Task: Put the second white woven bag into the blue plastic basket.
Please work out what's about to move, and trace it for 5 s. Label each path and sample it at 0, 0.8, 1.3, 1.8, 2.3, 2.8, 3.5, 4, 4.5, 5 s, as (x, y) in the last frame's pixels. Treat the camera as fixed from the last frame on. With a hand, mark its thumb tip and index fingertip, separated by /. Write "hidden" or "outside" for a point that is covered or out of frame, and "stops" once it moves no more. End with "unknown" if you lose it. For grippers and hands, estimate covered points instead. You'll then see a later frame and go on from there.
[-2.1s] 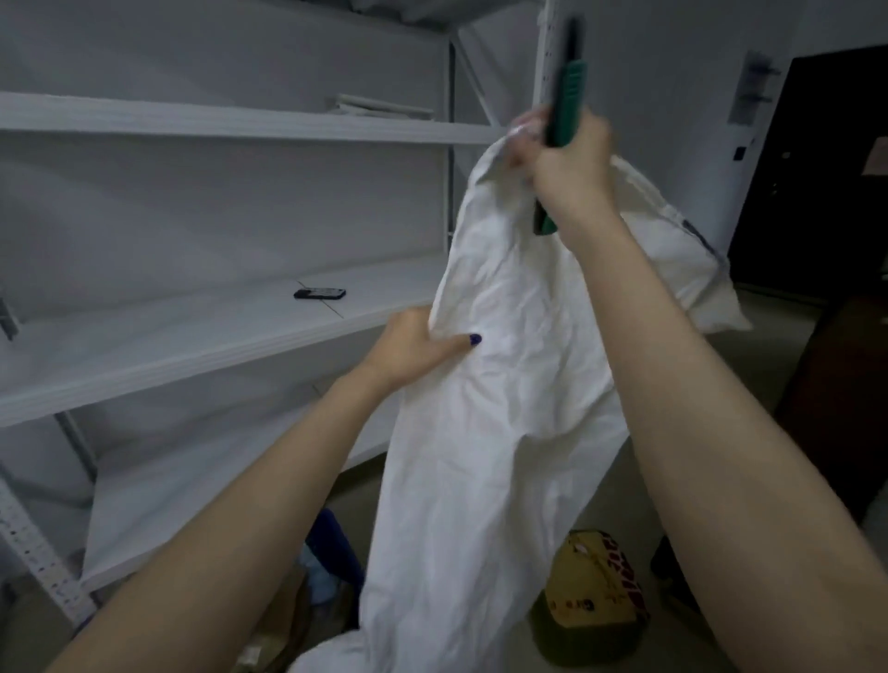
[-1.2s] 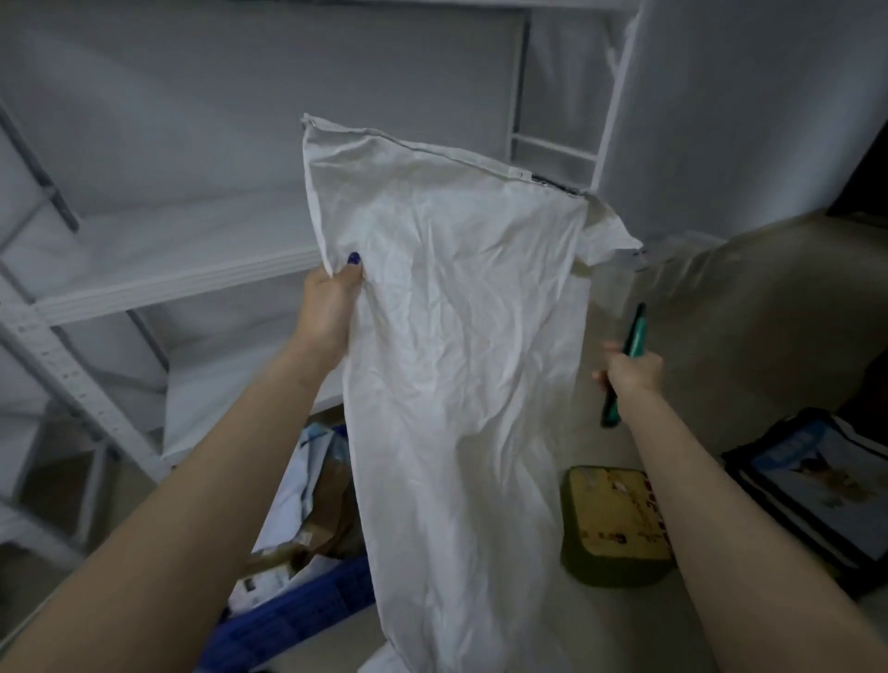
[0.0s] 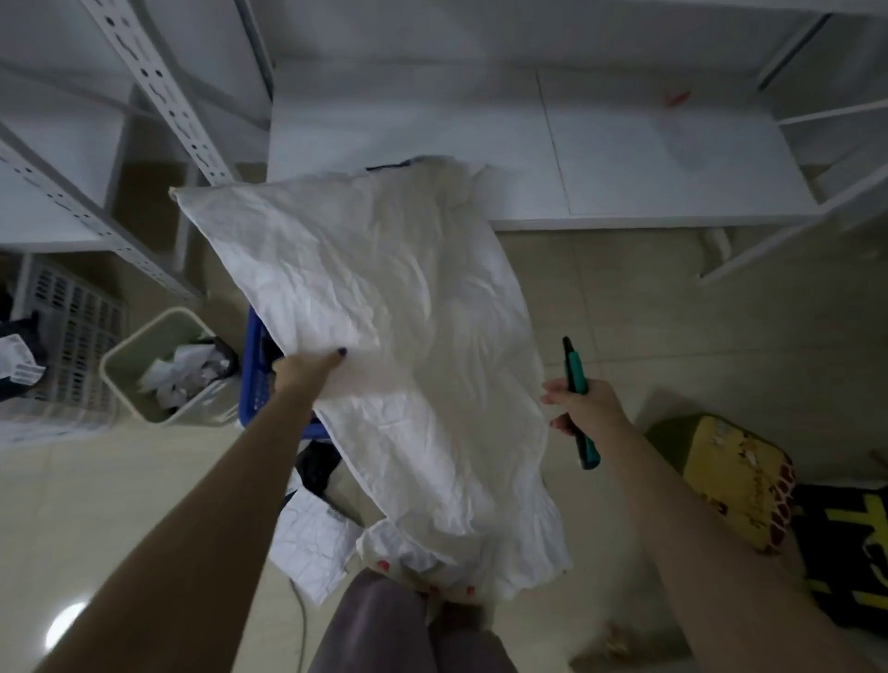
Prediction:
large white woven bag: (423, 354) (390, 355) (396, 379) (407, 384) (442, 365) (497, 360) (779, 646) outside outside outside
green and black utility knife: (580, 402) (548, 432) (533, 391) (521, 390) (485, 382) (532, 374) outside hidden hidden outside
left hand: (346, 352)/(303, 369) (318, 475)/(318, 486) (288, 464)/(271, 486) (321, 468)/(330, 475) (463, 433)/(459, 452) (460, 422)/(436, 407) outside outside (834, 565)/(755, 539) outside
right hand: (547, 398)/(545, 390) (530, 425)/(526, 427) (521, 382)/(520, 385) (508, 381)/(506, 387) (451, 387)/(457, 371) (524, 386)/(524, 376) outside unknown

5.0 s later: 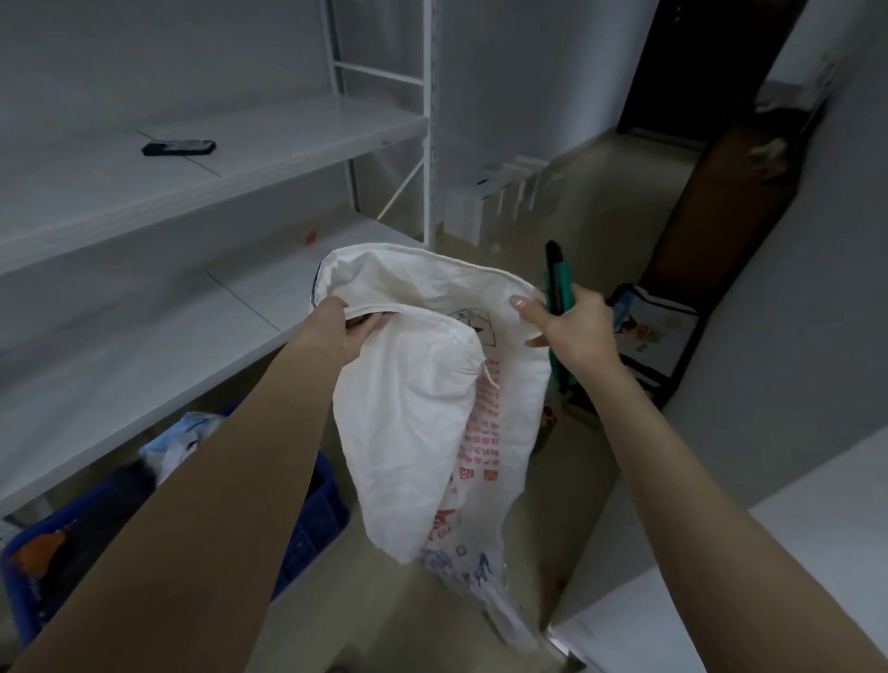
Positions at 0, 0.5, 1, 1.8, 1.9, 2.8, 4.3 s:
large white woven bag: (437, 423) (422, 396) (434, 384) (424, 326) (417, 319) (400, 222) (380, 339)
green and black utility knife: (561, 312) (519, 305) (545, 248) (539, 204) (527, 196) (512, 16) (478, 192)
left hand: (363, 303)/(373, 296) (375, 239)/(389, 229) (403, 196)/(407, 185) (335, 167)/(361, 171) (332, 169)/(356, 179) outside (324, 198)/(340, 114)
right hand: (509, 302)/(529, 301) (456, 293)/(491, 308) (495, 274)/(540, 267) (503, 191)/(523, 196) (492, 185)/(511, 192) outside/(499, 1) (436, 183)/(450, 176)

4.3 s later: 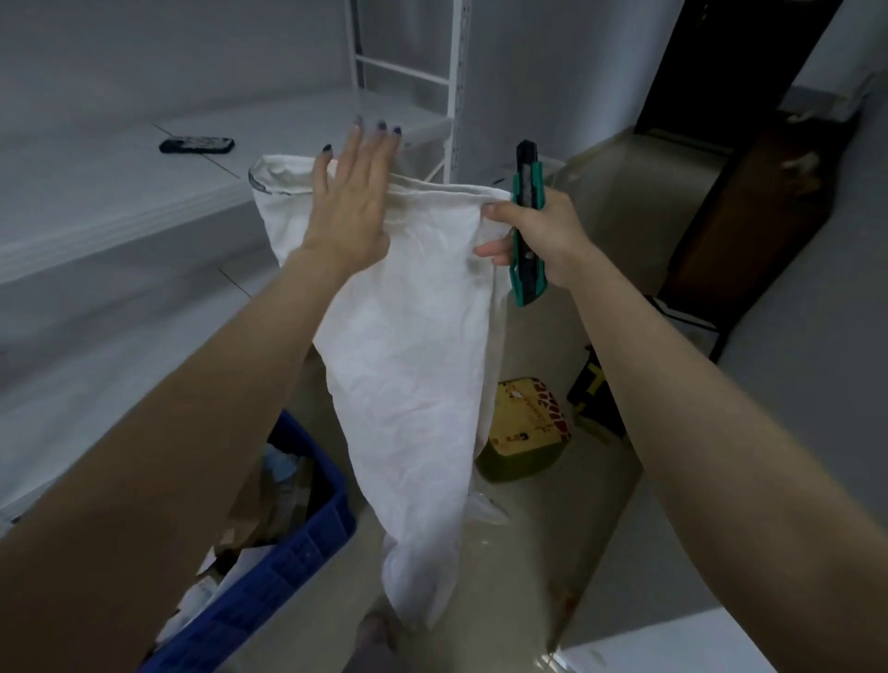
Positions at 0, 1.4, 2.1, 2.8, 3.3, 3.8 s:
large white woven bag: (409, 368) (385, 296) (429, 598) outside (462, 647) (457, 620)
green and black utility knife: (527, 225) (519, 237) outside outside outside (464, 627)
left hand: (360, 223)/(382, 135) (315, 251)/(306, 238) outside outside (377, 654)/(374, 661) (430, 562)/(424, 563)
right hand: (482, 214)/(498, 206) (493, 224)/(499, 211) outside outside outside (451, 617)/(463, 598)

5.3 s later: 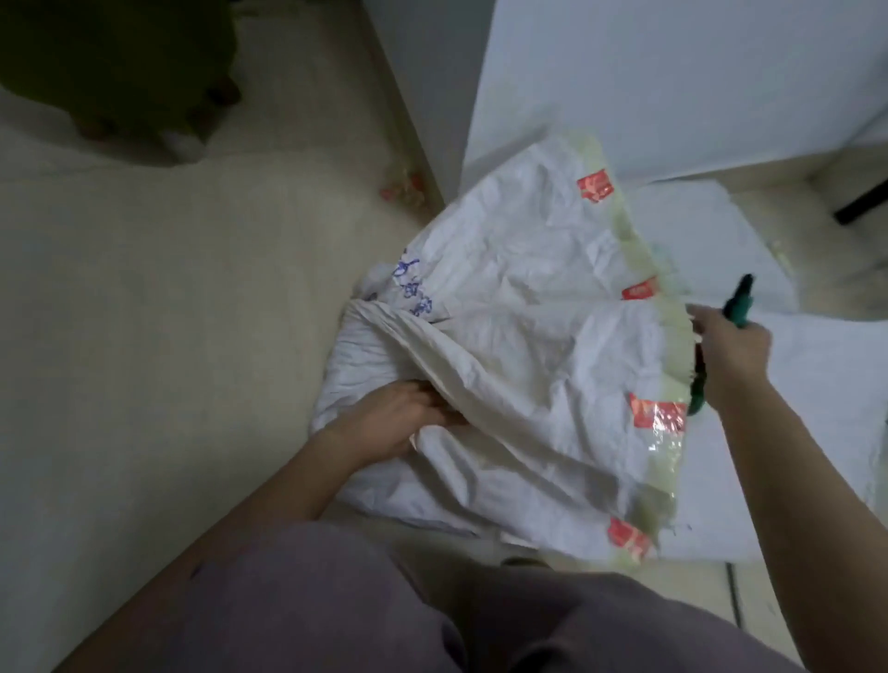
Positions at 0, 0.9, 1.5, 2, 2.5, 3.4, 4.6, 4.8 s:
large white woven bag: (527, 389) (578, 415) (585, 406) (574, 402) (564, 416) (538, 370) (434, 426) (443, 420)
green and black utility knife: (721, 340) (659, 349) (719, 450) (608, 485) (789, 598) (528, 458) (520, 363) (558, 381)
left hand: (440, 442)/(466, 430) (501, 427)/(529, 369) (546, 335)/(546, 292) (540, 342)/(539, 301) (539, 477)/(548, 387) (410, 291)/(453, 311) (332, 412)/(315, 395) (332, 376)/(327, 347)
right hand: (707, 304)/(696, 307) (602, 326)/(616, 320) (673, 436)/(673, 434) (567, 462)/(568, 457) (775, 551)/(786, 567) (496, 489)/(487, 455) (485, 376)/(513, 343) (518, 340)/(539, 356)

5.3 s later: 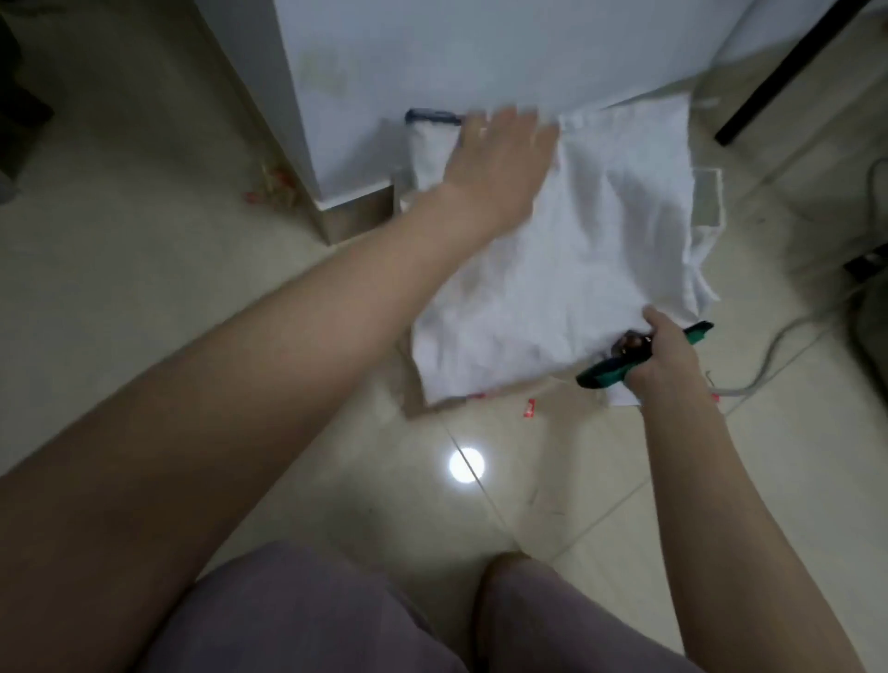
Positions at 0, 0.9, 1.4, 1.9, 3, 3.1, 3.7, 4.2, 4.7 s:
large white woven bag: (562, 250) (517, 232) (506, 247) (491, 343) stops
green and black utility knife: (642, 355) (607, 222) (593, 246) (498, 225) hidden hidden outside outside hidden
left hand: (521, 175)/(537, 104) (506, 282)/(472, 208) (486, 281)/(458, 235) (328, 233)/(329, 241) unknown
right hand: (634, 301)/(639, 318) (560, 235)/(595, 168) (551, 250)/(578, 213) (468, 221)/(471, 207) unknown

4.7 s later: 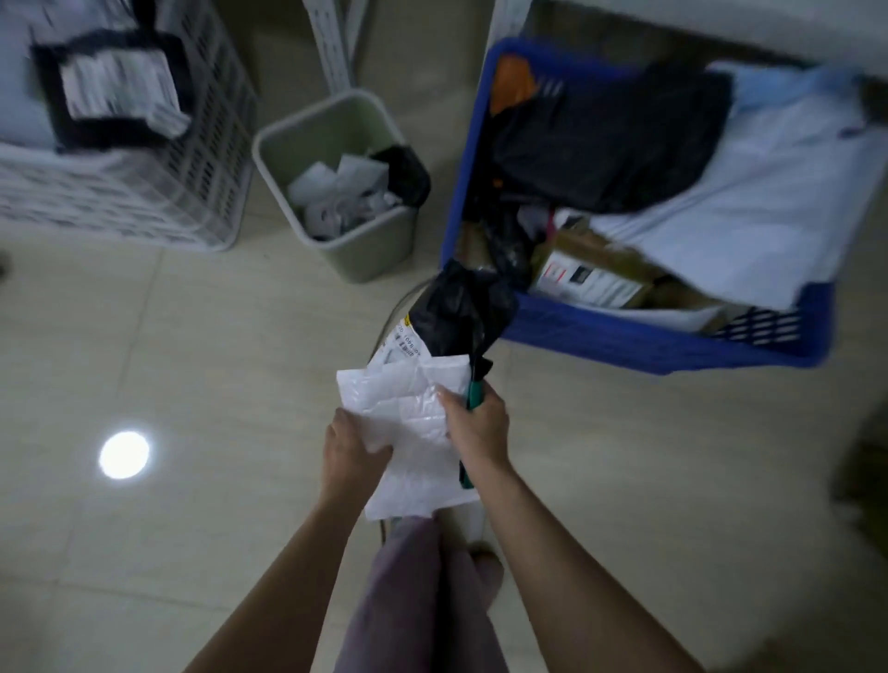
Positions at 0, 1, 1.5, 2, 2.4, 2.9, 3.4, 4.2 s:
green and black utility knife: (473, 416) (579, 254) (772, 378) outside outside outside outside outside
white padded mailer and black plastic mailer: (423, 402) (543, 197) (535, 187) stops
left hand: (395, 446)/(353, 412) (483, 308)/(449, 273) (625, 320)/(584, 288) (874, 509)/(775, 446) outside outside outside outside
right hand: (443, 380)/(453, 374) (574, 207)/(577, 228) (787, 305)/(767, 314) outside outside outside outside outside

